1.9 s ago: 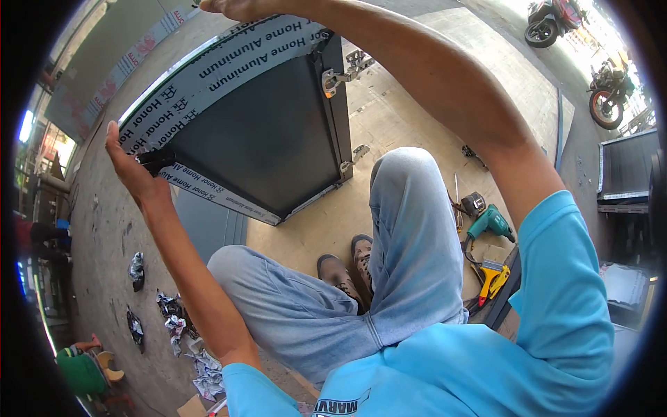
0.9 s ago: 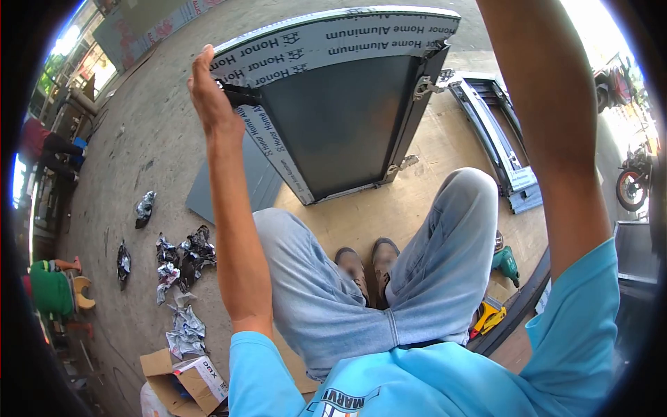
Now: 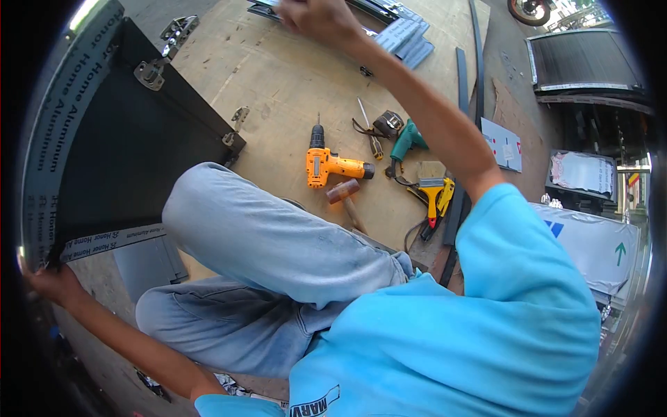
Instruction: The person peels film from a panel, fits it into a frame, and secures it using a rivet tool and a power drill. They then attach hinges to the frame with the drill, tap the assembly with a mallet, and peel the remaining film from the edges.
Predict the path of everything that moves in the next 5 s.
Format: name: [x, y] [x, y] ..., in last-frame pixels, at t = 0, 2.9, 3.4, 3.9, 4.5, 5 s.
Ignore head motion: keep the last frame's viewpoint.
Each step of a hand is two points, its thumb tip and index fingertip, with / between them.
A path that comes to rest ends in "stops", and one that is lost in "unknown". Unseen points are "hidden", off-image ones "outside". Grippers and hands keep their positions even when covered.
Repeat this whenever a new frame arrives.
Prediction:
aluminum framed door panel with hinges: [120, 146] hidden [113, 174] [111, 186] [110, 200] [109, 209]

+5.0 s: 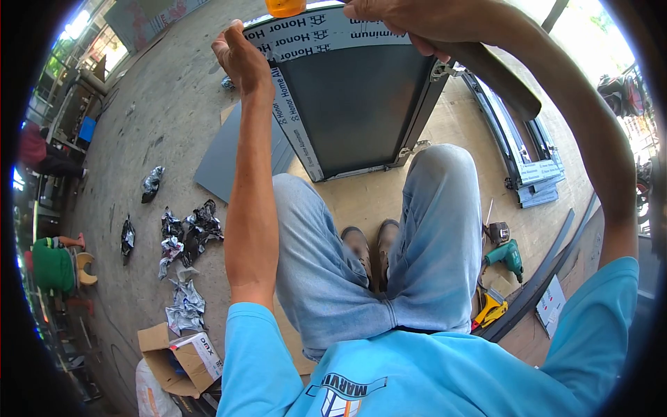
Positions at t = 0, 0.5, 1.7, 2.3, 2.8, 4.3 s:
aluminum framed door panel with hinges: [349, 102] [356, 99] [369, 84] [338, 94] [346, 94] [383, 68]
wooden-handled mallet: [453, 44] [491, 36] [470, 249] hidden hidden hidden
left hand: [240, 25]/[232, 31] [239, 24]/[238, 30] [228, 24]/[253, 29] [286, 47]/[264, 51] [246, 33]/[258, 42] [338, 105]/[306, 104]
right hand: outside outside [472, 261]/[483, 252] outside [449, 4]/[448, 5] [434, 96]/[438, 95]

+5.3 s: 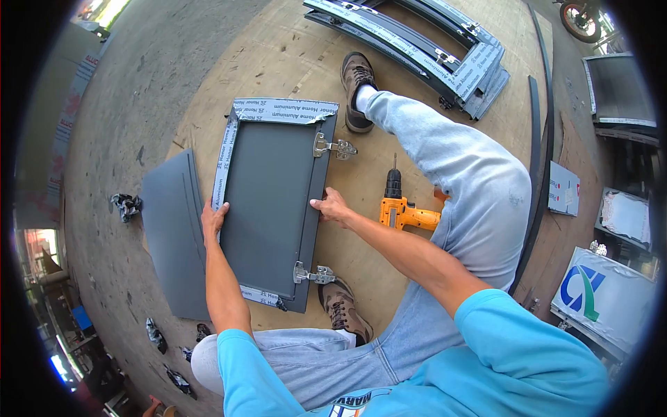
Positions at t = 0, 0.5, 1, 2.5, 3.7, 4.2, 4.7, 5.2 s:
aluminum framed door panel with hinges: [269, 200] [270, 198] [256, 194] [253, 213] stops
yellow hand rivet tool: [511, 250] [511, 250] [511, 250] [511, 250] [604, 210] [381, 262] [350, 284] [412, 343]
left hand: [227, 205]/[214, 196] [239, 194]/[222, 183] [308, 224]/[296, 211] [193, 286]/[199, 254] [254, 339]/[254, 338] [250, 343]/[249, 342] [170, 354]/[174, 344] [326, 382]/[333, 335]
right hand: [311, 201]/[317, 197] [303, 192]/[299, 183] [507, 221]/[503, 219] [504, 287]/[504, 286] [606, 224]/[596, 221] [372, 262]/[384, 267] [358, 286]/[366, 275] [422, 362]/[403, 330]

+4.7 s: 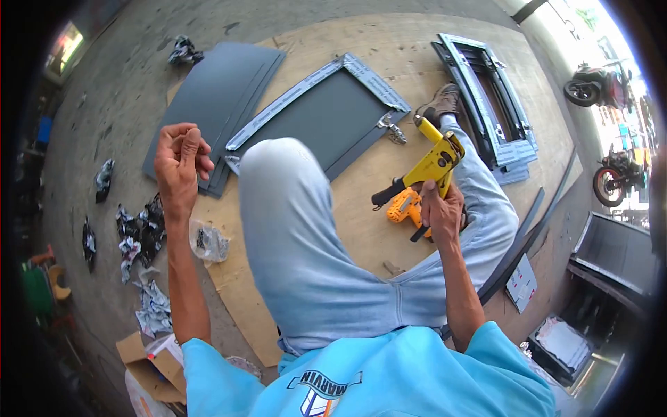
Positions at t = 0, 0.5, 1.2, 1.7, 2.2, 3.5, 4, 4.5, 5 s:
yellow hand rivet tool: [429, 172] [493, 203] [476, 222] [473, 177] [417, 125] [407, 123] [396, 121] [399, 125] [411, 130]
left hand: [193, 135]/[199, 136] [483, 147]/[479, 139] [469, 178]/[500, 156] [490, 136]/[479, 110] [370, 143]/[365, 137] [382, 128]/[382, 117] [381, 128]/[380, 117] [383, 132]/[378, 119] [379, 139]/[376, 122]
right hand: [428, 181]/[422, 187] [482, 223]/[461, 210] [470, 246]/[452, 227] [460, 182]/[443, 160] [407, 105]/[408, 113] [398, 107]/[399, 117] [394, 126]/[400, 121] [392, 122]/[397, 120] [402, 115]/[413, 111]

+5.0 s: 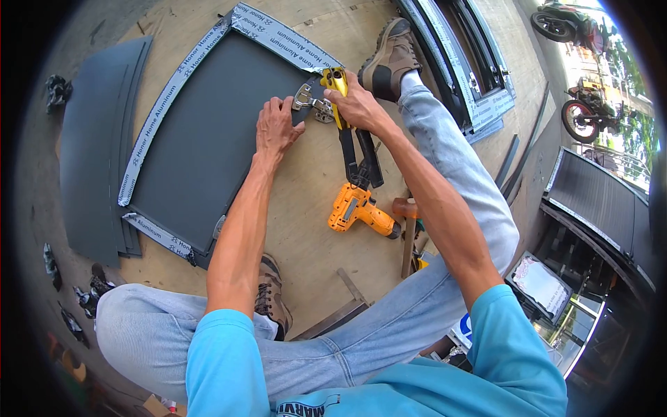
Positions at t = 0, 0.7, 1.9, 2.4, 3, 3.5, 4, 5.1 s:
aluminum framed door panel with hinges: [217, 130] [212, 135] [220, 127] [218, 124] [215, 131] [211, 134] [208, 142] [204, 116]
yellow hand rivet tool: [345, 117] [345, 94] [342, 94] [344, 105] [320, 83] [339, 114] [338, 117] [328, 106]
left hand: [300, 124]/[290, 100] [309, 115]/[299, 88] [307, 102]/[296, 84] [306, 101]/[296, 85] [307, 104]/[300, 87] [305, 104]/[299, 87] [305, 103]/[297, 86] [293, 105]/[331, 51]
right hand: [327, 90]/[345, 73] [325, 84]/[331, 70] [322, 89]/[332, 70] [324, 86]/[341, 71] [328, 94]/[330, 77] [319, 98]/[333, 82] [320, 95]/[339, 84] [312, 109]/[318, 114]

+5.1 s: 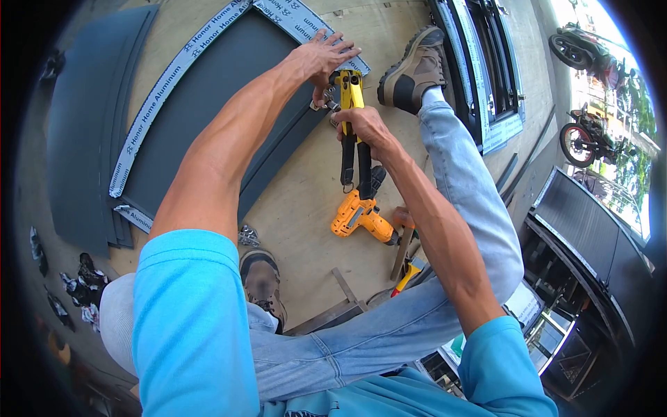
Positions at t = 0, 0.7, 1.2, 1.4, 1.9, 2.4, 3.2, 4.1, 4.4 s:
aluminum framed door panel with hinges: [214, 109] [218, 138] stops
yellow hand rivet tool: [352, 115] [347, 121] [352, 119] [352, 119] [351, 110] [583, 222] hidden hidden hidden
orange cordless drill: [357, 214] [357, 214] [357, 214] [357, 214] [357, 214] [357, 214] [359, 212] [543, 325] [510, 372]
left hand: [310, 104]/[360, 51] [330, 145]/[329, 152] [370, 169]/[359, 163] [377, 183]/[349, 162] [374, 168]/[352, 146] unknown
right hand: [335, 116]/[339, 121] [334, 121]/[343, 119] [342, 116]/[354, 103] [338, 121]/[345, 115] [344, 109]/[348, 104] [572, 220]/[580, 205] [368, 237]/[380, 217] [526, 327]/[542, 305] [482, 393]/[514, 381]

